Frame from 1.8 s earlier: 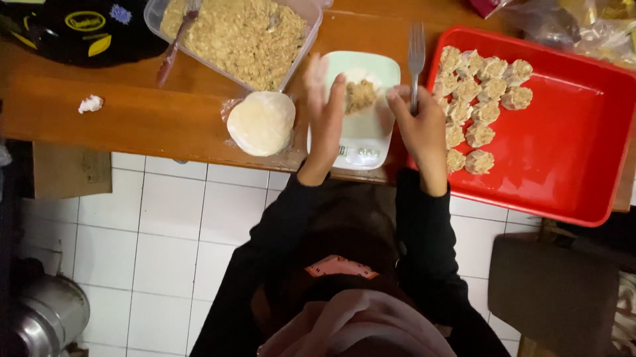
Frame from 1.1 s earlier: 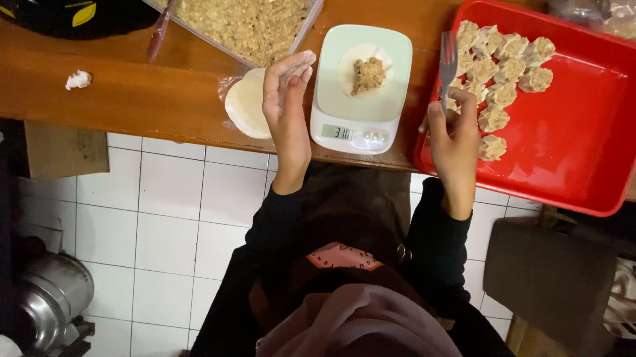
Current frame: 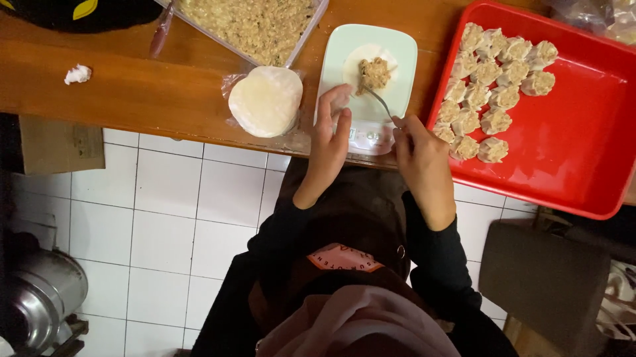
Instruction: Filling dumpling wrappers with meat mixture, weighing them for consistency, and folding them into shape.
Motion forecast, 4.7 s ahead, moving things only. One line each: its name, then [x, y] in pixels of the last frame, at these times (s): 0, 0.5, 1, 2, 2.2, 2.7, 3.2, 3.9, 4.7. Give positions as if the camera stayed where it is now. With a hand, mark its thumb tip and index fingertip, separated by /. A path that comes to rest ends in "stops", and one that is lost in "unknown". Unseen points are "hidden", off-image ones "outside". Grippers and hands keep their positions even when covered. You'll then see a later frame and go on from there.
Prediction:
all-metal fork: [385, 106] [385, 116] [362, 122] [298, 46] [276, 52] [372, 80] [387, 105] [383, 122] [369, 128]
left hand: [348, 108]/[347, 86] [348, 111]/[344, 88] [339, 107]/[333, 81] [244, 88]/[242, 62] [232, 90]/[234, 63] [252, 97]/[259, 74] [336, 109]/[343, 92] [342, 109]/[343, 88] [333, 104]/[336, 85]
right hand: [397, 132]/[392, 127] [392, 132]/[388, 124] [389, 147]/[375, 137] [326, 73]/[310, 57] [304, 68]/[289, 69] [385, 100]/[387, 93] [403, 138]/[405, 140] [399, 145]/[393, 142] [392, 151]/[387, 143]

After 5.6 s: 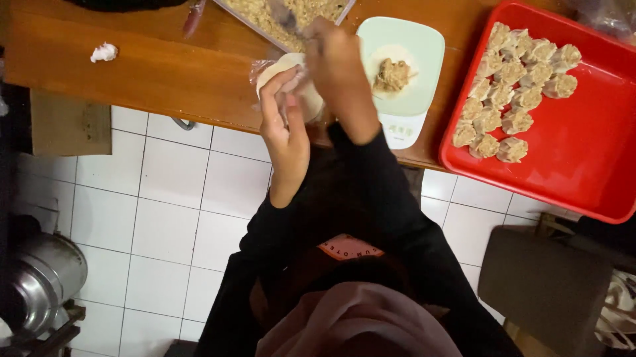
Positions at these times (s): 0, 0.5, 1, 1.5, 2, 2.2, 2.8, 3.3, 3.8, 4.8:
all-metal fork: [294, 28] [364, 30] [301, 23] [323, 46] stops
dumpling of wrapper and meat filling: [393, 74] [393, 74] [393, 74] [392, 72] [420, 76] [424, 93] [459, 97] [462, 106] [465, 92] [461, 93]
left hand: [286, 99]/[289, 73] [277, 96]/[279, 75] [283, 96]/[288, 75] [343, 116]/[357, 102] [381, 118]/[385, 111] [416, 98]/[419, 88] [456, 129]/[462, 78] [451, 137]/[469, 87] [457, 133]/[460, 78] [458, 128]/[470, 71]
right hand: [319, 43]/[304, 45] [392, 52]/[379, 47] [316, 34]/[309, 38] [410, 64]/[416, 70] [437, 65]/[435, 73] [437, 90]/[435, 95] [442, 106]/[454, 89] [445, 114]/[448, 103] [449, 108]/[455, 95] [453, 106]/[459, 91]

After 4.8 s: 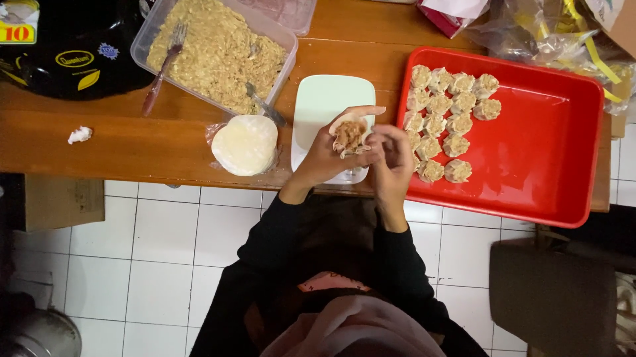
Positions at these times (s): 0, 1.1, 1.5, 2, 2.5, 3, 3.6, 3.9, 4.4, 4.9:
all-metal fork: [265, 105] [265, 105] [265, 105] [265, 105] [265, 105] [257, 82] [241, 89] [341, 133] [400, 186] [394, 162]
dumpling of wrapper and meat filling: [349, 135] [345, 136] [344, 142] [342, 149] [297, 160] [185, 182] [213, 168] [267, 164] [358, 183] [346, 177]
left hand: [378, 159]/[377, 111] [378, 156]/[364, 99] [377, 167]/[382, 109] [374, 164]/[383, 114] [329, 156]/[324, 156] [206, 163]/[201, 172] [235, 150]/[226, 164] [298, 164]/[282, 165] [380, 196]/[369, 188] [372, 183]/[359, 174]
right hand: [375, 140]/[379, 127] [369, 139]/[373, 126] [362, 142]/[363, 135] [356, 145]/[356, 141] [367, 115]/[361, 116] [272, 72]/[271, 78] [259, 84]/[258, 94] [356, 141]/[362, 146] [410, 191]/[416, 194] [408, 166]/[403, 165]

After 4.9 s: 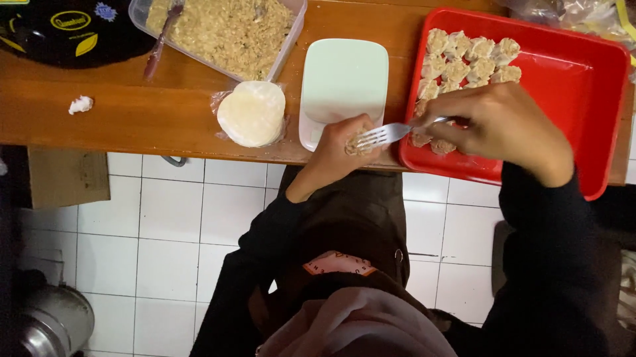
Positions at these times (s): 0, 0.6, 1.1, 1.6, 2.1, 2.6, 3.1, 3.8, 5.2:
all-metal fork: [409, 127] [391, 143] [428, 135] [395, 121] [382, 119] [283, 18] [291, 18] stops
dumpling of wrapper and meat filling: [358, 145] [357, 125] [346, 125] [352, 136] [345, 131] [259, 122] [279, 117] [523, 114] [492, 103]
left hand: [385, 151]/[371, 142] [387, 111]/[369, 121] [371, 135]/[352, 124] [379, 144]/[362, 133] [370, 138]/[354, 130] [288, 121]/[260, 89] [301, 139]/[261, 70] [460, 152]/[495, 82] [247, 130]/[259, 105]
right hand: [424, 131]/[420, 129] [398, 153]/[398, 156] [450, 141]/[441, 144] [406, 127]/[399, 123] [395, 121]/[391, 118] [304, 14]/[297, 14] [290, 149]/[285, 101] [510, 117]/[534, 103] [259, 109]/[264, 102]

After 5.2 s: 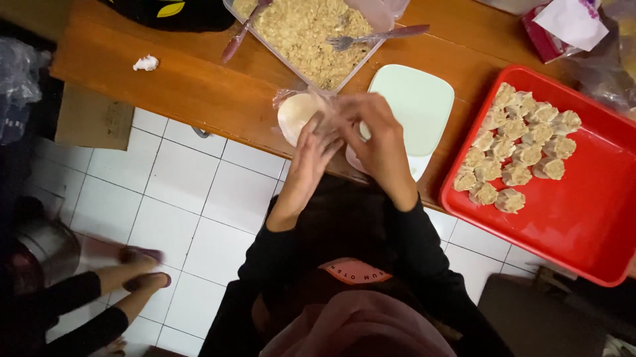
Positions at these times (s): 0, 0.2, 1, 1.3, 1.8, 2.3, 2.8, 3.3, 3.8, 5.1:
all-metal fork: [376, 37] [376, 37] [375, 22] [372, 31] [361, 33] [359, 37] [346, 72] [368, 34] [348, 73] [334, 89]
round white dumpling wrapper: [320, 111] [335, 122] [288, 56] [299, 57] [299, 60] [291, 61] [287, 64] [281, 54] [317, 22] [264, 49]
left hand: [311, 135]/[324, 112] [305, 114]/[339, 103] [265, 45]/[278, 36] [268, 44]/[288, 32] [272, 46]/[294, 33] [258, 56]/[274, 46] [252, 58]/[274, 44] [245, 48]/[261, 35] outside [226, 39]/[239, 27]
right hand: [330, 119]/[339, 115] [325, 148]/[329, 147] [403, 24]/[393, 8] [390, 17]/[387, 16] [364, 35]/[378, 38] [357, 36]/[374, 42] [343, 75]/[361, 77] [383, 31]/[395, 40] [347, 77]/[371, 80] [338, 88]/[349, 101]

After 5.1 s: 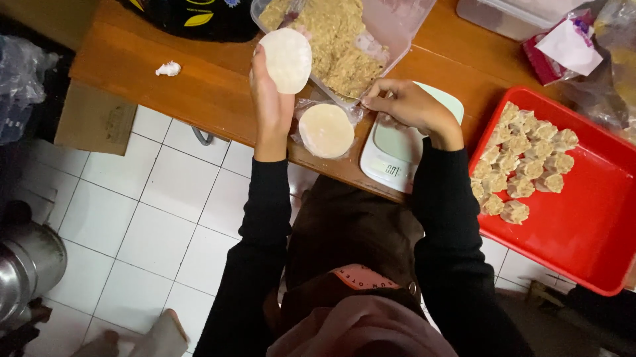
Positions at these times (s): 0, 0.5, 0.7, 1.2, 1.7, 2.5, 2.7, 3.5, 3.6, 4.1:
all-metal fork: [358, 100] [382, 66] [400, 37] [378, 59] [357, 80] [370, 87] [370, 90] [393, 69] [397, 83] [402, 127]
round white dumpling wrapper: [285, 60] [293, 63] [298, 66] [306, 66] [305, 66] [306, 67] [305, 67] [326, 71] [343, 79] [375, 100]
left hand: [259, 49]/[268, 39] [266, 50]/[275, 43] [273, 54]/[280, 47] [281, 56]/[291, 51] [280, 56]/[294, 47] [282, 58]/[303, 42] [283, 57]/[301, 43] [303, 57]/[323, 44] [325, 60]/[348, 47] [365, 78]/[386, 70]
right hand: [362, 99]/[372, 111] [411, 69]/[404, 75] [412, 37]/[419, 39] [368, 84]/[371, 79] [383, 90]/[378, 86] [374, 89]/[384, 92] [374, 90]/[383, 94] [403, 75]/[404, 79] [404, 93]/[404, 95] [407, 138]/[410, 142]

